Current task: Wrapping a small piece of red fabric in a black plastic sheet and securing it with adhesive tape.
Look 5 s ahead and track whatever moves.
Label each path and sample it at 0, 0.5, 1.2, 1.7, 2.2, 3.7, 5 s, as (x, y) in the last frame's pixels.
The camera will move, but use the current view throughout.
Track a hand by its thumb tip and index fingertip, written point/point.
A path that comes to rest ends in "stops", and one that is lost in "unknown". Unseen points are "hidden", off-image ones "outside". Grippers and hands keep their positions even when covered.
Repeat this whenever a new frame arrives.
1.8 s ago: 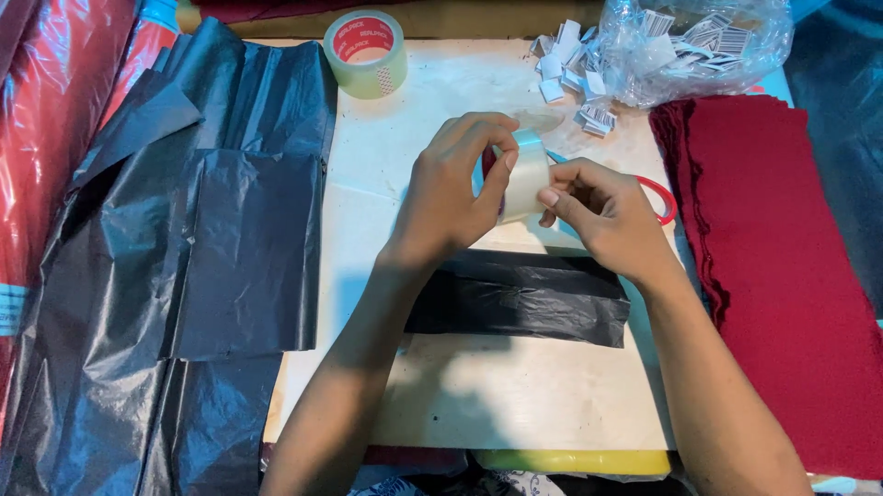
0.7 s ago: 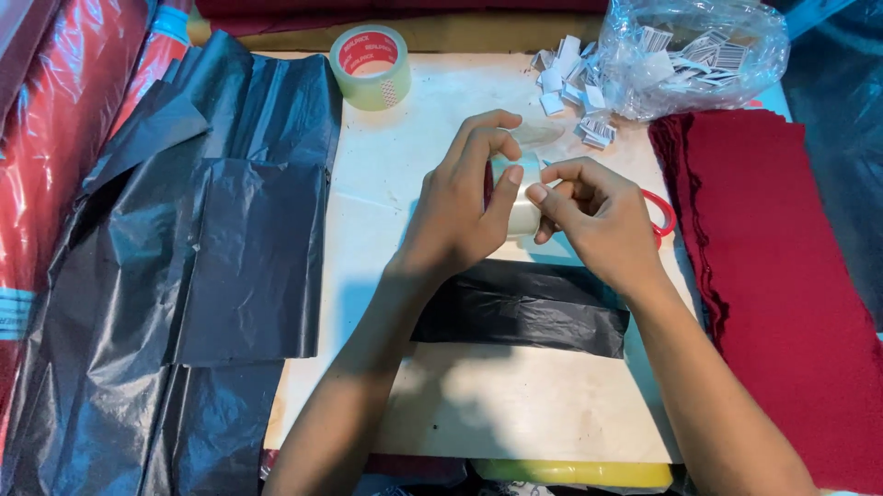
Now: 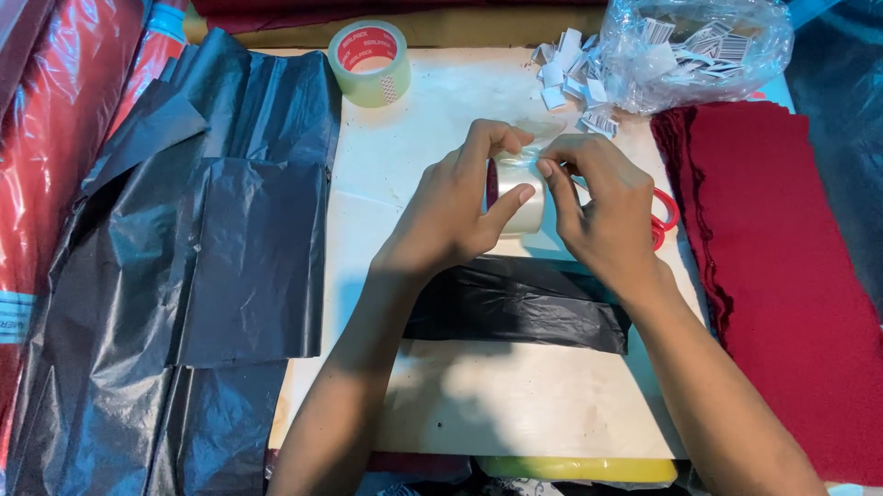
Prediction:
clear tape roll with red core: (515, 194) (515, 193) (517, 195) (516, 198) (514, 204) (515, 199) (490, 174)
red-handled scissors: (661, 209) (639, 206) (619, 203) (630, 199) (597, 190) (578, 172) (594, 184)
left hand: (524, 193)/(513, 149) (523, 195)/(514, 147) (529, 206)/(513, 156) (522, 208)/(512, 159) (517, 211)/(512, 161) (512, 175)/(502, 131) (495, 304)/(506, 264)
right hand: (545, 158)/(542, 160) (547, 158)/(541, 150) (624, 231)/(627, 188) (620, 251)/(613, 170) (602, 232)/(587, 158) (586, 199)/(586, 169) (536, 307)/(530, 303)

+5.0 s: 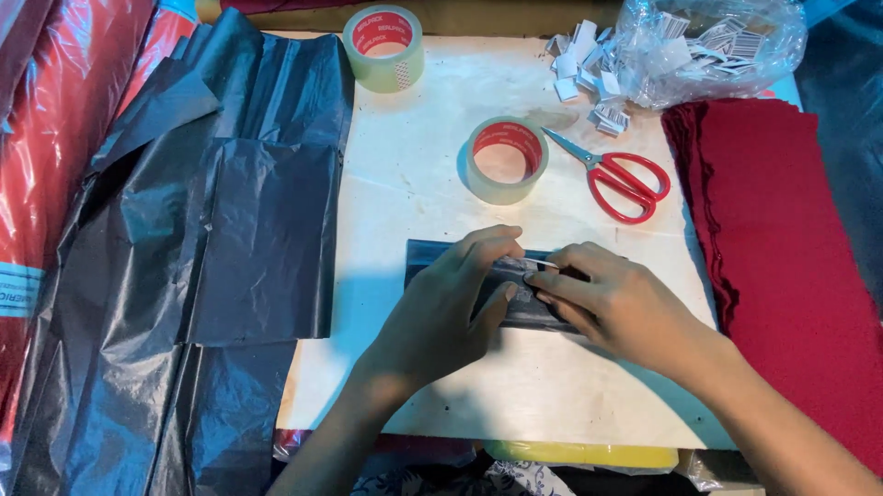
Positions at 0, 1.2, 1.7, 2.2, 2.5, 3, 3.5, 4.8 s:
black plastic-wrapped packet: (521, 287) (523, 297) (522, 296) (524, 295) (525, 295) (523, 295) (522, 294) (517, 333)
left hand: (513, 288)/(526, 248) (515, 315)/(535, 274) (508, 334)/(522, 300) (497, 335)/(523, 290) (500, 332)/(525, 307) (503, 333)/(525, 305) (515, 329)/(531, 298) (542, 323)/(545, 279)
right hand: (549, 293)/(543, 289) (564, 264)/(558, 271) (538, 270)/(542, 276) (534, 279)/(540, 279) (537, 281)/(540, 278) (523, 275)/(525, 239) (533, 291)/(535, 272) (570, 240)/(562, 230)

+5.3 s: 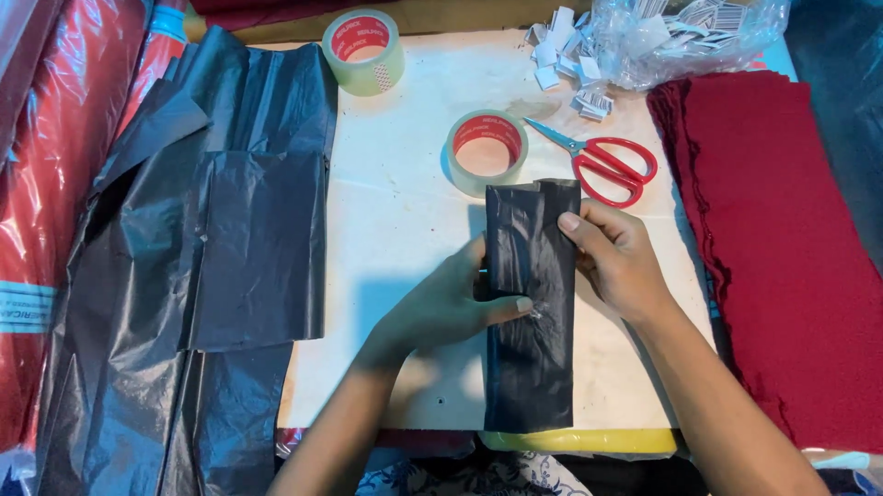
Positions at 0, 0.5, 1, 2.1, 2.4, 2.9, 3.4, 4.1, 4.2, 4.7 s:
black plastic-wrapped packet: (530, 306) (528, 304) (537, 318) (528, 329) (526, 332) (524, 330) (524, 329) (528, 328) (531, 328) (517, 283)
left hand: (535, 300)/(530, 233) (520, 218)/(518, 236) (533, 229)/(528, 240) (525, 233)/(519, 250) (516, 229)/(512, 242) (513, 227)/(508, 240) (522, 231)/(512, 235) (527, 230)/(513, 231) (528, 227)/(515, 230) (487, 217)/(487, 242)
right hand: (559, 214)/(552, 232) (557, 216)/(553, 236) (551, 223)/(557, 226) (551, 227)/(573, 222) (547, 233)/(574, 218) (547, 236)/(546, 230) (540, 244)/(548, 226) (546, 233)/(546, 244) (547, 234)/(546, 245) (533, 253)/(540, 264)

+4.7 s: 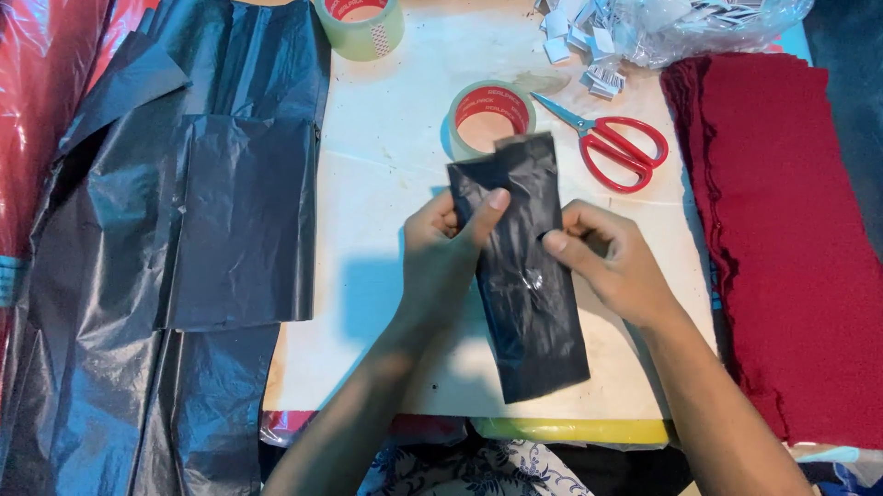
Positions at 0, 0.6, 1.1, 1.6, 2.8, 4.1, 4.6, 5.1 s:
black plastic-wrapped packet: (520, 269) (475, 223) (479, 228) (473, 228) (540, 310) (534, 313) stops
left hand: (493, 197)/(491, 223) (433, 153)/(442, 192) (431, 155)/(441, 186) (428, 160)/(430, 202) (538, 222)/(524, 247) (536, 222)/(525, 244) (549, 232)/(540, 247) (514, 217)/(527, 223)
right hand: (539, 237)/(545, 249) (521, 305)/(501, 257) (521, 300)/(497, 253) (529, 298)/(505, 255) (566, 210)/(591, 209) (564, 232)/(563, 220) (559, 234)/(560, 205) (553, 230)/(552, 208)

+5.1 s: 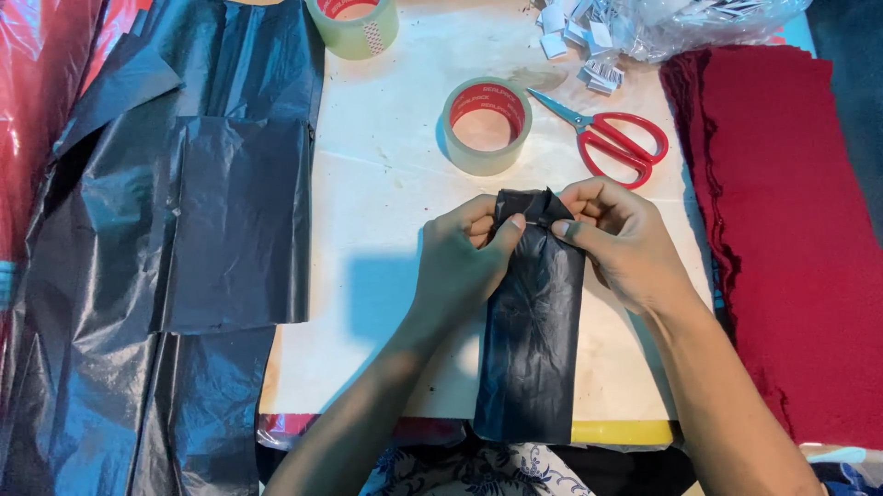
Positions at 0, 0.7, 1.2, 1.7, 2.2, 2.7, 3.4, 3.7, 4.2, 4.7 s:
black plastic-wrapped packet: (533, 317) (529, 322) (524, 324) (525, 319) (521, 311) (522, 302) (525, 312) (515, 304) (491, 205) (510, 213)
left hand: (511, 214)/(523, 220) (507, 224)/(519, 218) (510, 230)/(518, 215) (503, 218)/(508, 207) (496, 210)/(503, 198) (501, 214)/(514, 195) (517, 212)/(526, 210) (502, 216)/(508, 202) (385, 154)/(397, 145) (408, 163)/(419, 150)
right hand: (550, 227)/(549, 204) (542, 230)/(552, 206) (538, 237)/(545, 215) (548, 234)/(539, 203) (542, 226)/(526, 204) (540, 224)/(531, 206) (540, 229)/(520, 223) (538, 247)/(527, 195) (583, 252)/(558, 213) (562, 226)/(534, 212)

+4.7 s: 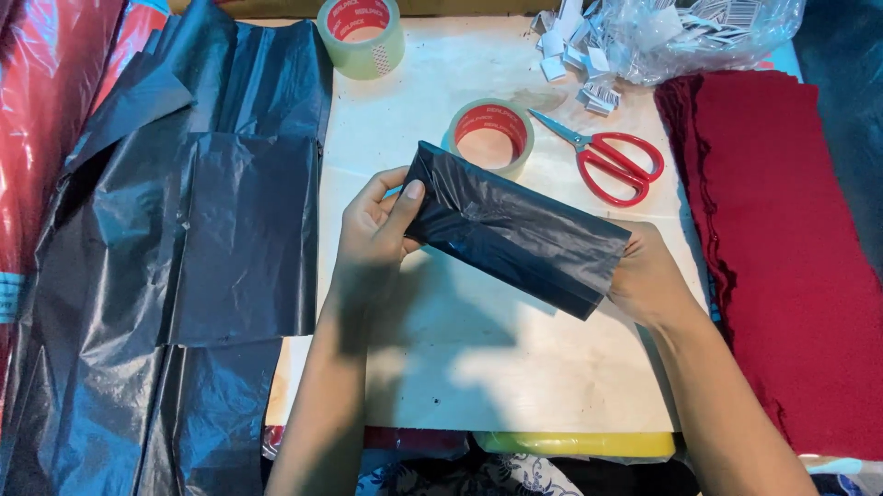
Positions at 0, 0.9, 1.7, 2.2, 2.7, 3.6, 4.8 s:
clear tape roll with red core: (490, 136) (490, 136) (490, 136) (500, 137) (567, 138) (548, 143) (539, 159)
black plastic-wrapped packet: (515, 231) (546, 272) (531, 296) (531, 299) stops
left hand: (416, 183)/(426, 170) (455, 224)/(460, 200) (497, 217)/(510, 194) (510, 219)/(498, 225) (530, 249)/(528, 223) (527, 254)/(531, 238) (513, 228)/(527, 204)
right hand: (565, 244)/(538, 231) (646, 203)/(590, 212) (568, 191)/(569, 147) (512, 162)/(492, 151) (564, 182)/(571, 171) (548, 193)/(544, 167) (554, 188)/(555, 152)

